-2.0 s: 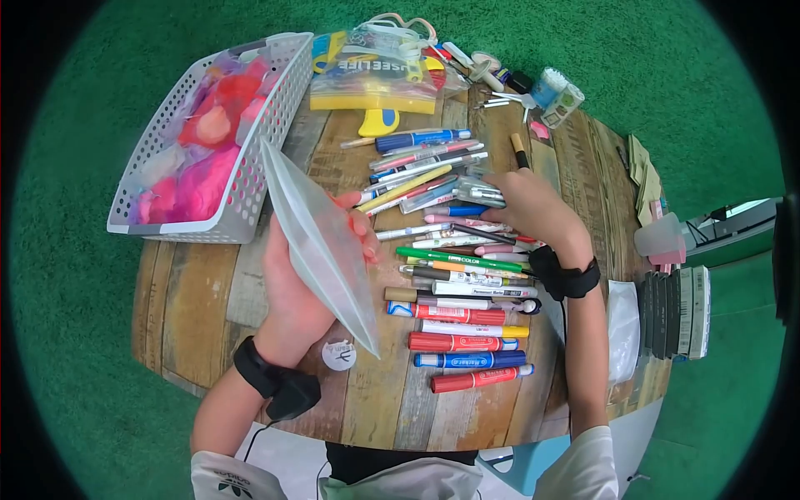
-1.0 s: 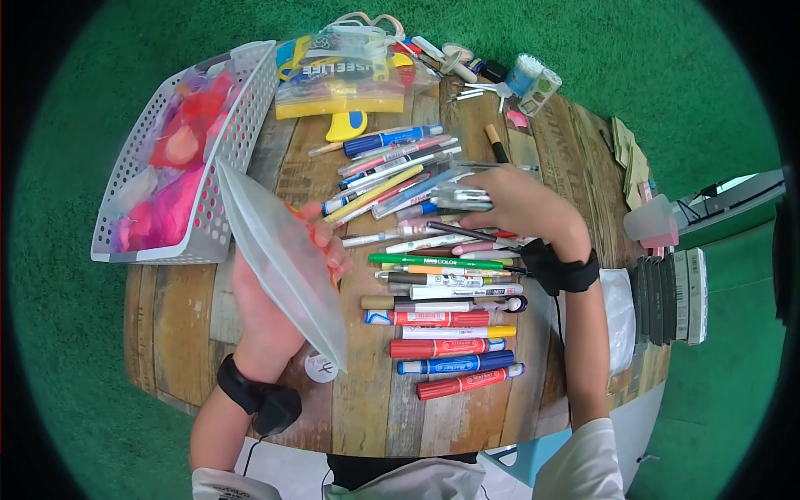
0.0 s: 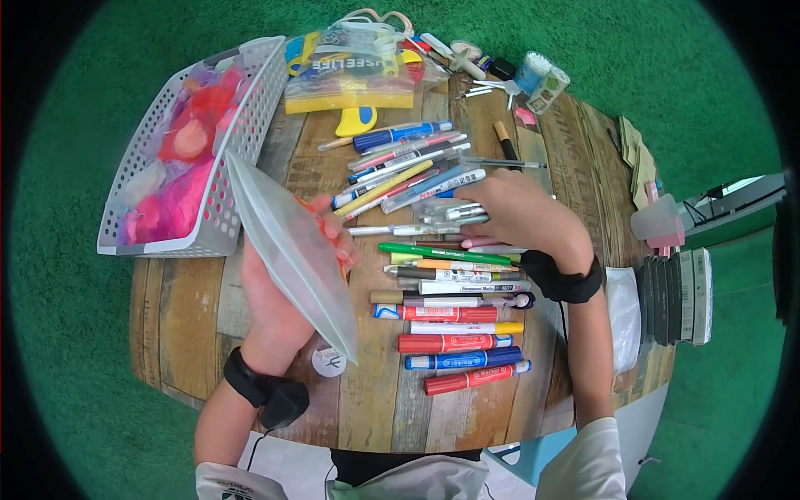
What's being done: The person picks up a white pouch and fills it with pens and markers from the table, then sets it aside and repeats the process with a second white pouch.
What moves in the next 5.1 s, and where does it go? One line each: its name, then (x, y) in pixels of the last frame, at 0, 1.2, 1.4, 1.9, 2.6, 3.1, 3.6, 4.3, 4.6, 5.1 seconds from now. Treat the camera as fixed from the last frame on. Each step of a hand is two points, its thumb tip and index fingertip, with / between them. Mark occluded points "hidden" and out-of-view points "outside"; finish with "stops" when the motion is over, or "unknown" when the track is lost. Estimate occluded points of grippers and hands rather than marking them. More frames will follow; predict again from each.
translucent white pouch with flowers: (292, 254) (294, 252) (294, 252) (294, 253) (294, 253) (294, 250) (294, 248) (297, 246) (302, 246) (333, 300)
bunch of clear grey pens: (455, 212) (465, 226) (460, 233) (456, 237) (470, 224) (510, 248) (483, 265) (557, 271) (611, 259) (694, 351)
black and grey marker: (509, 276) (509, 276) (509, 276) (509, 276) (509, 276) (509, 276) (511, 277) (514, 277) (545, 271) (632, 357)
left hand: (267, 215)/(328, 195) (260, 214)/(328, 198) (272, 216)/(330, 195) (273, 214)/(331, 194) (265, 214)/(328, 196) (273, 215)/(328, 196) (272, 212)/(329, 195) (271, 212)/(329, 195) (263, 206)/(330, 195) (244, 274)/(330, 243)
right hand: (471, 225)/(461, 198) (480, 243)/(470, 217) (480, 244)/(473, 222) (474, 251)/(467, 226) (486, 234)/(470, 208) (522, 263)/(512, 236) (494, 278)/(487, 247) (555, 293)/(557, 261) (589, 279)/(595, 271) (658, 343)/(671, 342)

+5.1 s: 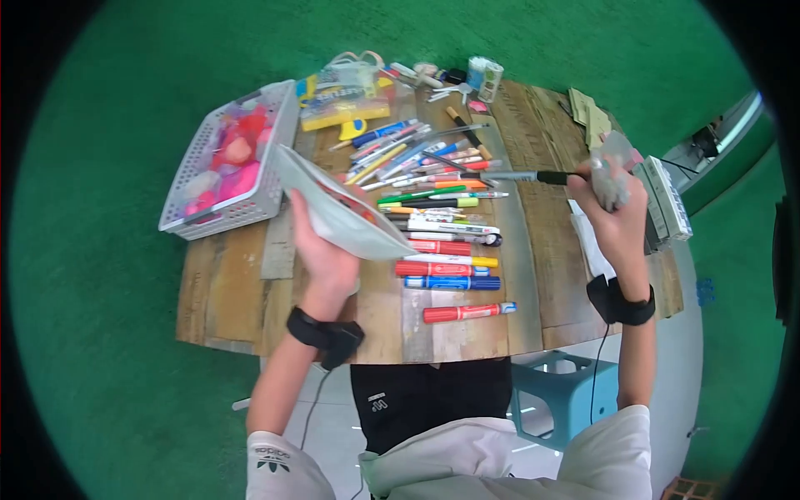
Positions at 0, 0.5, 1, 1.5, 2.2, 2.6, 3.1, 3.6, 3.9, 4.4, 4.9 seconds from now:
translucent white pouch with flowers: (344, 210) (389, 272) (379, 275) (401, 275) (314, 253) (365, 256) (384, 257) (376, 251) (373, 253) (381, 247) (362, 275)
bunch of clear grey pens: (610, 181) (591, 306) (547, 333) (489, 331) (547, 276) (552, 262) (558, 287) (600, 293) (603, 305) (535, 318) (499, 314)
black and grey marker: (525, 176) (492, 277) (486, 295) (454, 278) (473, 247) (473, 236) (474, 247) (490, 241) (491, 254) (465, 283) (458, 287)
left hand: (291, 192)/(340, 177) (330, 246)/(392, 234) (326, 260)/(379, 239) (359, 272)/(406, 247) (311, 280)/(274, 257) (383, 310)/(339, 280) (421, 342)/(369, 283) (400, 315)/(389, 294) (387, 309)/(396, 306) (372, 312)/(362, 289) (314, 284)/(340, 243)
right hand: (568, 183)/(584, 183) (550, 290)/(566, 272) (521, 318)/(539, 296) (485, 302)/(501, 285) (510, 263)/(527, 259) (513, 255)/(533, 257) (516, 263)/(533, 260) (540, 265)/(550, 256) (544, 273)/(556, 267) (500, 303)/(513, 283) (482, 309)/(492, 285)

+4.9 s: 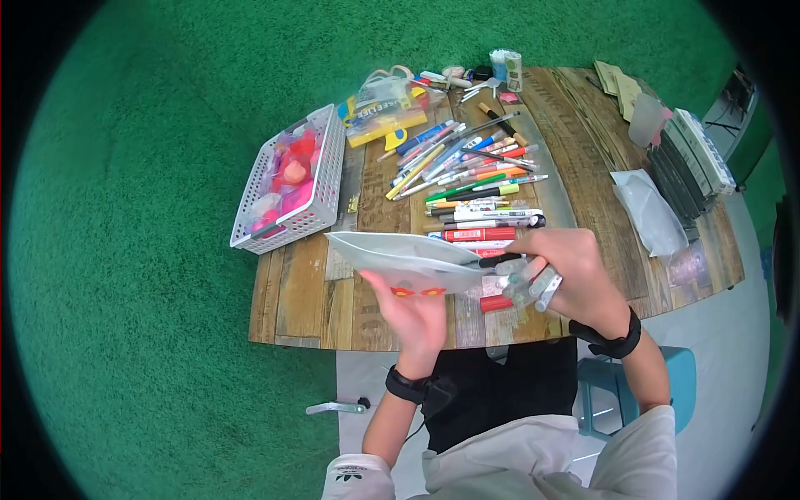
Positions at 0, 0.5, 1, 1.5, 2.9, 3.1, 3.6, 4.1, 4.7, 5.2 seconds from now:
translucent white pouch with flowers: (406, 262) (421, 264) (435, 267) (439, 271) (419, 272) (417, 274) (417, 274) (432, 270) (427, 286) (399, 303)
bunch of clear grey pens: (529, 284) (472, 267) (567, 162) (523, 182) (460, 241) (444, 252) (423, 258) (430, 282) (428, 293) (397, 307)
black and grey marker: (488, 261) (437, 246) hidden hidden (420, 255) hidden hidden hidden (422, 277) (394, 292)
left hand: (361, 272)/(386, 237) (392, 268)/(422, 240) (391, 268)/(414, 238) (402, 274)/(422, 241) (397, 287)/(410, 251) (395, 288)/(409, 251) (398, 290)/(411, 255) (418, 270)/(432, 248) (363, 286)/(391, 254) (346, 299)/(377, 277)
right hand: (513, 281)/(517, 254) (473, 271)/(466, 239) (536, 130)/(521, 143) (481, 172)/(475, 170) (449, 268)/(447, 256) (449, 279)/(438, 248) (447, 261)/(444, 246) (457, 266)/(457, 255) (451, 284)/(450, 272) (425, 130)/(424, 129)

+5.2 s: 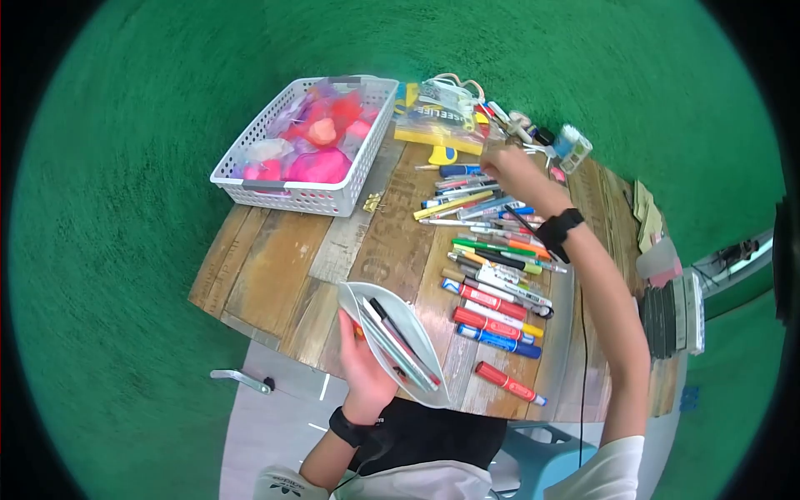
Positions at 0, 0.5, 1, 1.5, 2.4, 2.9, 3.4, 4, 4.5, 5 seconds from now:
bunch of pink, orange and blue pens: hidden hidden hidden hidden (473, 137) (470, 146) (469, 160) (546, 160) (531, 190) (539, 169)
right hand: (488, 171)/(487, 169) (471, 179)/(469, 177) (468, 179)/(467, 174) (479, 188)/(473, 178) (480, 149)/(481, 138) (471, 161)/(474, 149) (480, 172)/(483, 159) (551, 174)/(549, 168) (542, 201)/(548, 193) (540, 186)/(543, 181)

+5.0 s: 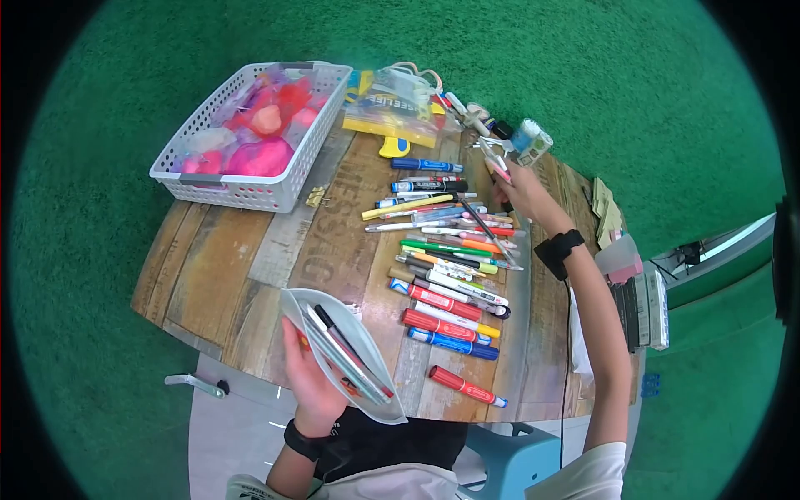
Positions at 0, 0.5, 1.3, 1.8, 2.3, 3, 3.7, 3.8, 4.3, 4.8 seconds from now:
bunch of pink, orange and blue pens: (496, 162) (457, 178) (455, 171) (427, 174) (419, 181) (460, 166) (448, 188) (453, 183) (469, 180) (435, 166)
right hand: (497, 181)/(501, 175) (465, 199)/(469, 181) (461, 183)/(471, 175) (448, 185)/(443, 171) (435, 193)/(439, 178) (469, 187)/(472, 167) (459, 203)/(461, 187) (462, 202)/(464, 189) (459, 193)/(467, 201) (444, 194)/(445, 180)

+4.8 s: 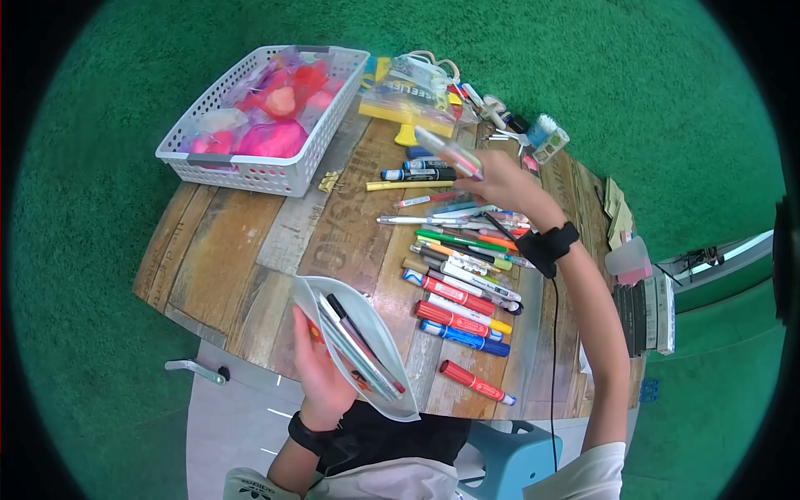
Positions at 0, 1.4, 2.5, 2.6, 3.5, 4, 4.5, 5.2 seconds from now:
translucent white pouch with flowers: (358, 345) (358, 340) (365, 346) (365, 344) (396, 352) (377, 343) (379, 347) (392, 348)
bunch of pink, orange and blue pens: (454, 156) (512, 155) (468, 334) (470, 331) (571, 295) (466, 328) (444, 332) (462, 350)
left hand: (288, 310)/(333, 298) (289, 309)/(335, 295) (295, 350)/(334, 303) (301, 352)/(331, 301) (326, 352)/(356, 304) (314, 353)/(351, 303) (325, 356)/(355, 301) (342, 350)/(370, 301)
right hand: (462, 185)/(464, 170) (487, 171)/(496, 174) (435, 367)/(427, 351) (442, 360)/(426, 341) (509, 326)/(504, 302) (430, 374)/(427, 347) (432, 371)/(458, 289) (457, 351)/(462, 317)

